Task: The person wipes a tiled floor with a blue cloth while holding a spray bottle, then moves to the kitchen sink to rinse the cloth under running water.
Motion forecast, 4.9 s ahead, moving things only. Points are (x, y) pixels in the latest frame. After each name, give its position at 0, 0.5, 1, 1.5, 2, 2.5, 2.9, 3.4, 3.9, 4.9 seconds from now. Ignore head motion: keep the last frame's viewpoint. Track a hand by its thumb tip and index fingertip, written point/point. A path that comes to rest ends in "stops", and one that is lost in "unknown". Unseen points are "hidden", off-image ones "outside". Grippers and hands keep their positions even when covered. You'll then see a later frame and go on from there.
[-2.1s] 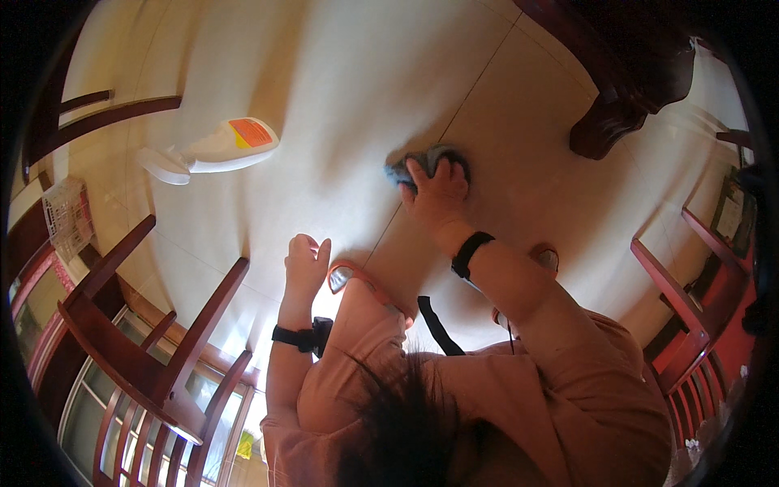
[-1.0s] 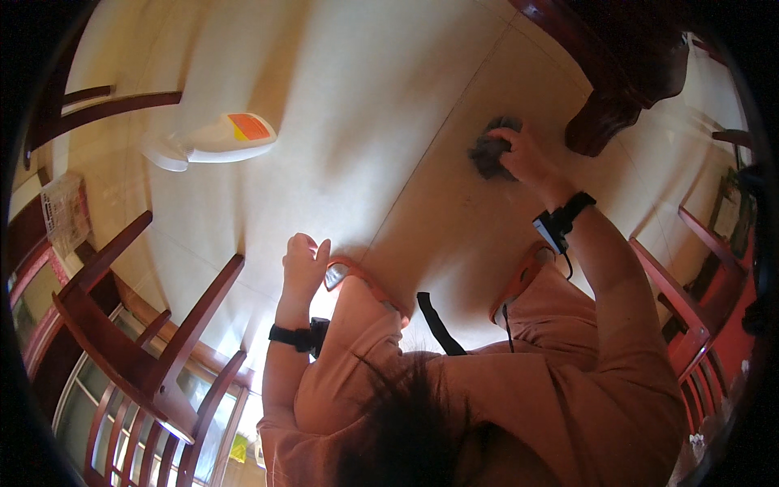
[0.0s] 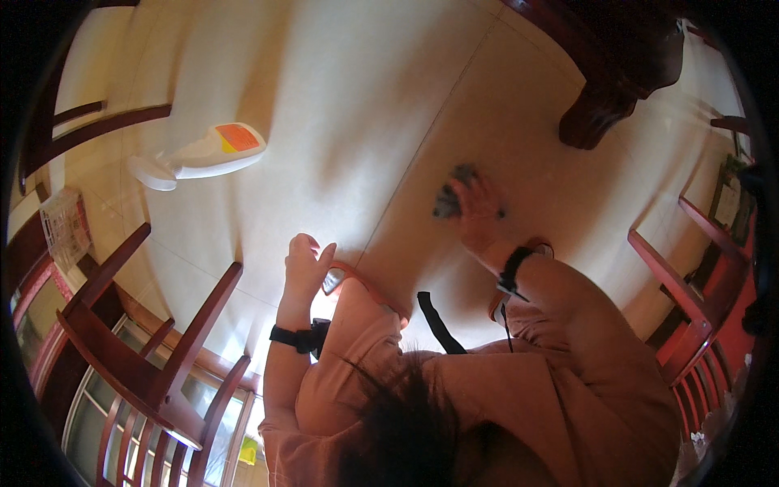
blue cloth: (455, 192) (453, 211) (464, 207) (488, 198) (553, 177) (473, 212) (454, 249) (467, 276) (476, 267) (380, 275)
left hand: (332, 247)/(315, 245) (333, 250)/(315, 248) (330, 248)/(311, 245) (332, 246)/(315, 242) (326, 250)/(310, 248) (328, 263)/(313, 265) (325, 298)/(313, 301) (308, 404)/(298, 403) (308, 396)/(297, 393) (379, 446)/(366, 431)
right hand: (453, 216)/(451, 186) (467, 245)/(453, 240) (471, 242)/(453, 237) (491, 211)/(494, 193) (541, 192)/(542, 175) (479, 234)/(465, 211) (464, 268)/(446, 266) (475, 290)/(458, 279) (481, 273)/(467, 255) (381, 279)/(360, 249)

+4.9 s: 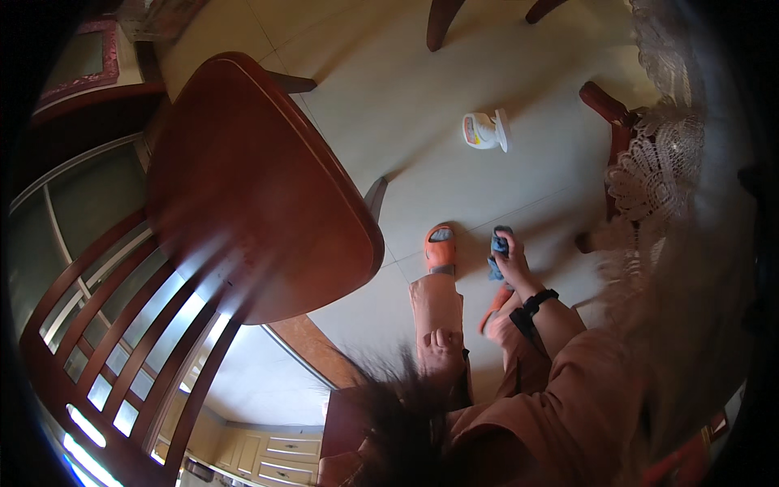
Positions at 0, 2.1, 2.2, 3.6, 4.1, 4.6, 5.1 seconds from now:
blue cloth: (499, 251) (211, 454) (210, 456) (173, 437) (165, 439) (147, 431) (131, 422)
left hand: (462, 349)/(459, 337) (310, 479)/(310, 481) (308, 480)/(309, 482) outside outside outside/(177, 486) (143, 441)/(142, 437)
right hand: (494, 252)/(499, 234) (199, 456)/(197, 444) (197, 458)/(195, 446) (169, 439)/(168, 434) (161, 440)/(160, 437) (144, 433)/(141, 428) (127, 423)/(126, 420)

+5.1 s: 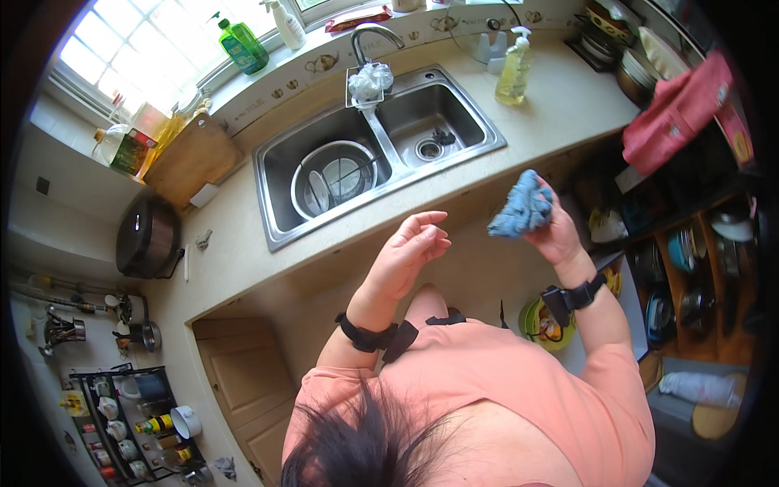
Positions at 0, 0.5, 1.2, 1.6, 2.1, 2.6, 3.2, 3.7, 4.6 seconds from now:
blue cloth: (522, 207) (448, 114) (428, 133) (425, 129) (428, 133) (428, 135) (423, 141) (422, 137) (431, 145)
left hand: (432, 228)/(443, 215) (444, 125)/(436, 120) (422, 140)/(422, 135) (418, 136)/(419, 133) (419, 141)/(422, 137) (424, 141)/(426, 138) (406, 140)/(412, 139) (415, 134)/(414, 137) (413, 144)/(416, 150)
right hand: (543, 196)/(534, 176) (460, 105)/(446, 99) (413, 79)/(397, 68) (408, 78)/(393, 73) (425, 102)/(419, 99) (426, 123)/(425, 127) (430, 131)/(434, 137) (425, 131)/(426, 134) (434, 142)/(436, 143)

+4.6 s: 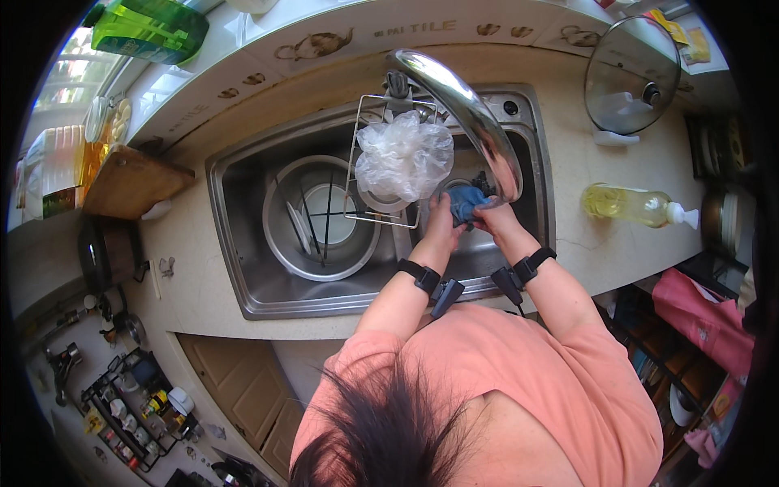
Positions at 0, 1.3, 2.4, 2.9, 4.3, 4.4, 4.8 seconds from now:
blue cloth: (466, 202) (464, 208) (460, 211) (474, 221) (461, 218) (461, 211) (465, 222)
left hand: (442, 194)/(442, 192) (436, 205)/(439, 204) (446, 209)/(445, 208) (460, 202)/(461, 203) (445, 202)/(458, 205) (445, 198)/(450, 197) (453, 200)/(465, 207)

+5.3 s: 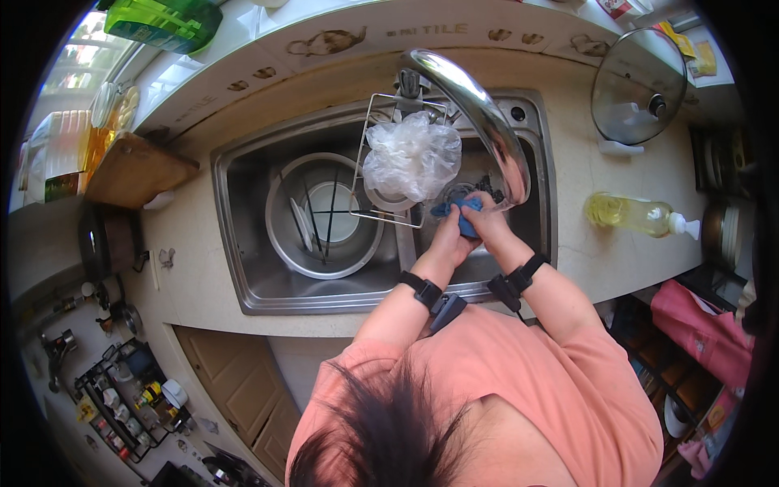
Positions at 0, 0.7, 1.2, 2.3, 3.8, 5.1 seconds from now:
blue cloth: (466, 215) (474, 227) (474, 234) (460, 210) (462, 207) (474, 225)
left hand: (453, 202)/(470, 203) (452, 211)/(470, 215) (463, 208)/(474, 214) (455, 208)/(450, 210) (452, 199)/(463, 202) (450, 204)/(466, 206)
right hand: (463, 208)/(466, 199) (483, 207)/(472, 206) (471, 220)/(477, 217) (466, 203)/(465, 194) (470, 211)/(468, 217) (483, 201)/(486, 203)

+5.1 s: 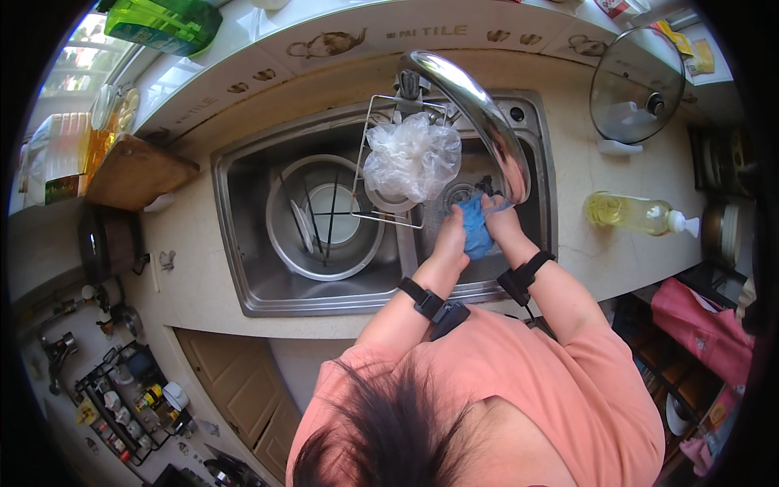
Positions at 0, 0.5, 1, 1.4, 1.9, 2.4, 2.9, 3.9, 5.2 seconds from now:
blue cloth: (475, 225) (459, 212) (475, 230) (462, 218) (456, 215) (471, 227) (462, 230) (463, 219) (473, 240)
left hand: (451, 205)/(466, 207) (455, 195)/(469, 202) (454, 208)/(467, 210) (458, 219)/(443, 189) (446, 208)/(457, 209) (469, 224)/(466, 213) (448, 215)/(441, 204) (440, 213)/(435, 198) (460, 218)/(477, 224)
right hand: (484, 201)/(486, 203) (459, 212)/(465, 218) (488, 211)/(493, 216) (467, 215)/(462, 216) (464, 214)/(470, 215) (485, 213)/(491, 219) (468, 211)/(469, 209) (478, 214)/(476, 215) (473, 236)/(477, 221)

